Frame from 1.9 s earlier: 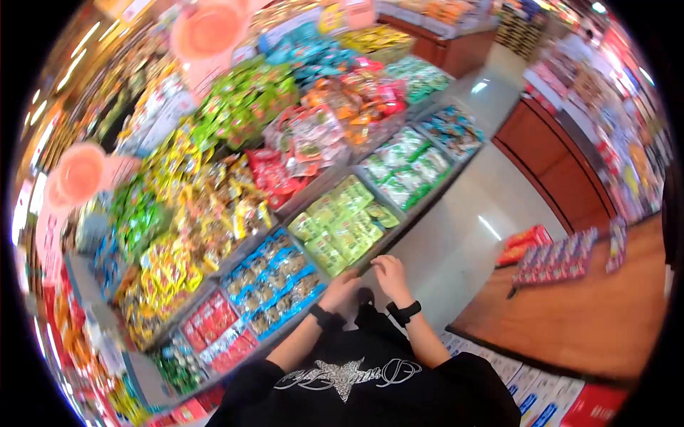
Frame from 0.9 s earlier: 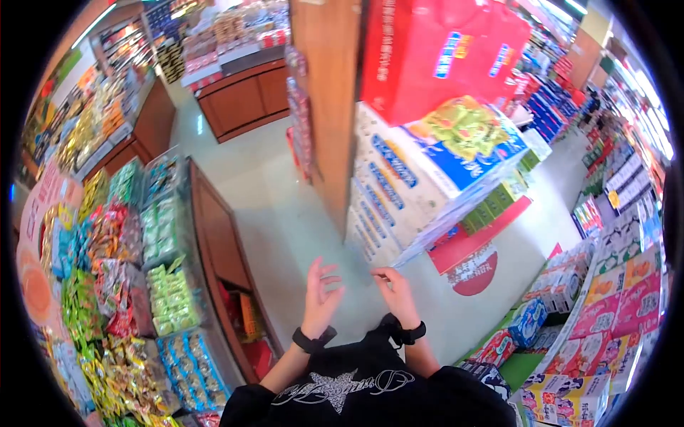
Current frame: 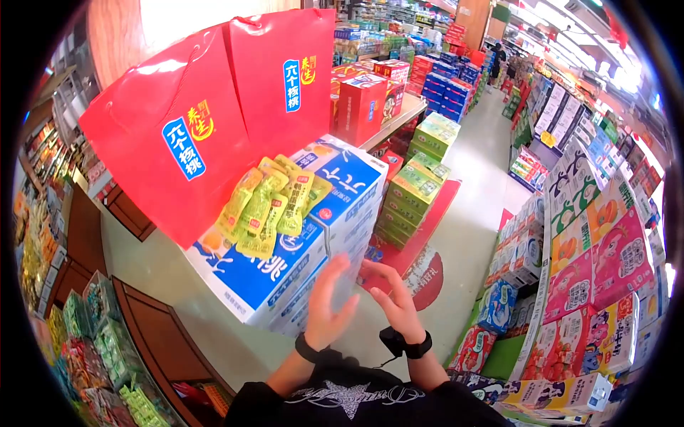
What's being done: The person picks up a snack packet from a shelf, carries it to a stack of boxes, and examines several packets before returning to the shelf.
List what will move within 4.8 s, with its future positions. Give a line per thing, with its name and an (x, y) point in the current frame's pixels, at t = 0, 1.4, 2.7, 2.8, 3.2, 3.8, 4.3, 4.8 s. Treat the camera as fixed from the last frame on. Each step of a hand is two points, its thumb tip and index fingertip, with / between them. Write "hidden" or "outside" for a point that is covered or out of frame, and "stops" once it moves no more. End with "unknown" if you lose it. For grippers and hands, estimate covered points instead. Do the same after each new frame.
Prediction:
yellow-green snack packet: (295, 203) (342, 198) outside outside outside outside (109, 403) (90, 390)
left hand: (358, 297)/(348, 263) (356, 238)/(335, 229) outside outside outside outside (119, 406)/(114, 404) (100, 394)/(97, 394)
right hand: (372, 291)/(370, 265) (378, 207)/(359, 197) outside outside outside (147, 420)/(150, 422) (119, 394)/(121, 394) (97, 383)/(98, 379)

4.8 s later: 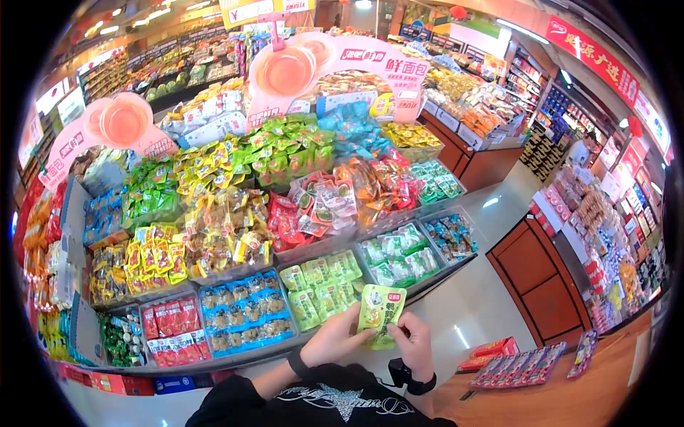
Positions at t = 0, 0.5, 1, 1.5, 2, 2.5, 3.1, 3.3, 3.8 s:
yellow-green snack packet: (381, 316) (373, 263) (364, 254) (357, 289) (353, 291) hidden hidden hidden hidden
left hand: (373, 333)/(369, 307) (371, 278)/(354, 261) (366, 267)/(351, 259) (358, 297)/(345, 295) (351, 302)/(335, 299) (294, 354)/(276, 350) outside outside outside
right hand: (389, 325)/(396, 331) (386, 276)/(391, 276) (387, 262)/(379, 248) (365, 294)/(360, 284) (360, 300)/(355, 292) (327, 317)/(326, 308) outside outside outside

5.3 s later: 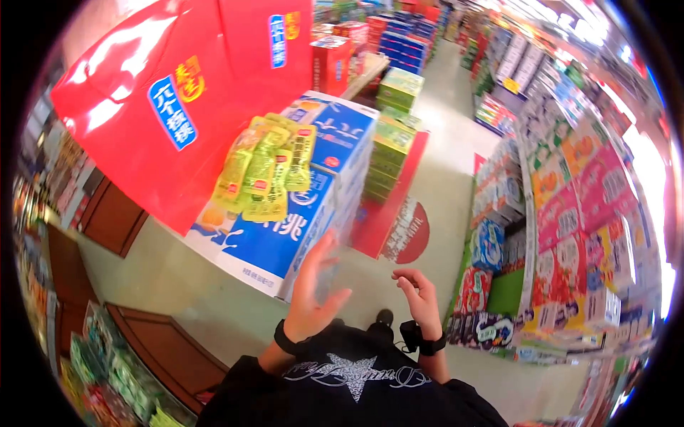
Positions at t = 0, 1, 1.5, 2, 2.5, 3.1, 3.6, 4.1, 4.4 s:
yellow-green snack packet: (300, 158) (312, 146) (330, 185) (345, 244) (364, 268) (429, 298) (437, 311) (421, 328) (388, 356)
left hand: (348, 291)/(327, 236) (351, 223)/(303, 191) (344, 249)/(341, 233) (332, 269)/(331, 250) (361, 293)/(351, 272) (421, 315)/(414, 301) (437, 326)/(430, 315) (423, 343)/(415, 332) (388, 370)/(383, 357)
right hand: (401, 280)/(397, 274) (337, 204)/(313, 178) (365, 214)/(344, 206) (375, 260)/(362, 263) (381, 281)/(380, 275) (442, 300)/(439, 300) (445, 309)/(445, 311) (435, 323)/(433, 321) (407, 350)/(407, 349)

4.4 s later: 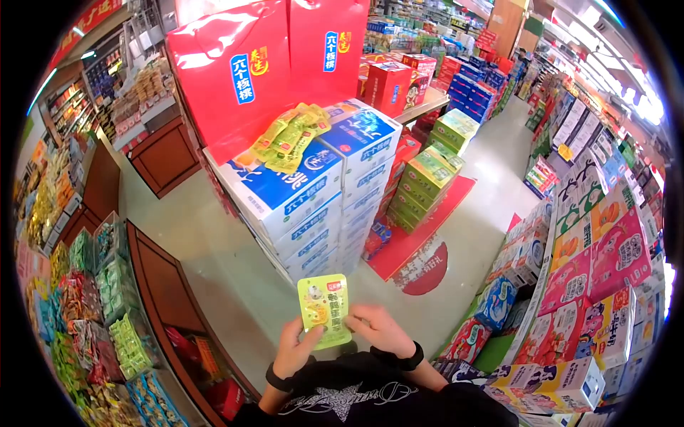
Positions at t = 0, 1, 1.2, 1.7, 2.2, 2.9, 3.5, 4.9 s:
yellow-green snack packet: (325, 311) (226, 314) (206, 314) (146, 335) (122, 363) (124, 353) (130, 360) hidden
left hand: (321, 327)/(323, 316) (218, 331)/(223, 322) (194, 334)/(199, 326) (146, 357)/(138, 348) (128, 382)/(124, 375) (131, 359)/(128, 355) (143, 360)/(137, 360) (178, 336)/(181, 326)
right hand: (347, 319)/(349, 322) (242, 328)/(245, 328) (219, 328)/(220, 328) (160, 342)/(163, 342) (131, 362)/(131, 359) (127, 346)/(123, 344) (135, 348)/(131, 345) (200, 324)/(199, 304)

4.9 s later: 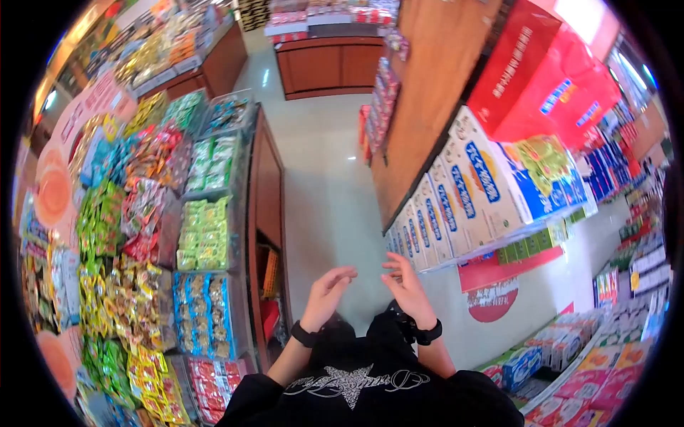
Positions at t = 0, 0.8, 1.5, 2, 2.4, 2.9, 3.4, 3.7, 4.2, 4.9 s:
yellow-green snack packet: hidden (544, 179) (544, 179) (544, 179) (546, 185) (556, 193) (548, 208) (544, 218) (541, 230) (550, 258)
left hand: (347, 280)/(353, 268) (498, 243)/(505, 233) (528, 201)/(537, 188) (526, 200)/(535, 182) (526, 201)/(535, 191) (523, 216)/(536, 205) (520, 220)/(540, 199) (519, 213)/(535, 193) (523, 241)/(524, 238) (536, 271)/(539, 267)
right hand: (383, 278)/(390, 254) (528, 263)/(534, 248) (537, 224)/(554, 206) (533, 209)/(542, 193) (537, 216)/(544, 198) (539, 226)/(560, 204) (550, 246)/(566, 217) (560, 255)/(567, 223) (538, 252)/(532, 248) (536, 272)/(537, 257)

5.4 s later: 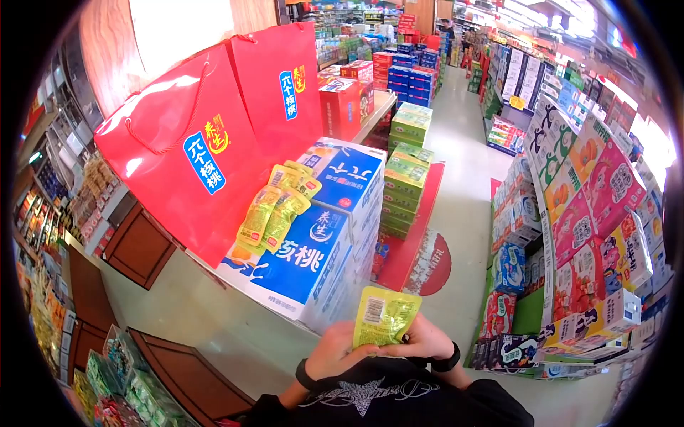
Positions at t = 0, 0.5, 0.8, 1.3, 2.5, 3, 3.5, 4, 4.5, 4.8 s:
yellow-green snack packet: (385, 318) (378, 322) (370, 323) (373, 322) (311, 375) outside outside outside outside outside
left hand: (376, 348)/(379, 338) (368, 346)/(366, 342) (359, 347)/(357, 345) (368, 345)/(369, 339) (321, 401)/(320, 390) outside outside outside outside outside
right hand: (379, 354)/(370, 331) (368, 356)/(359, 335) (357, 357)/(349, 334) (369, 357)/(357, 334) (305, 375)/(293, 369) outside outside outside outside outside

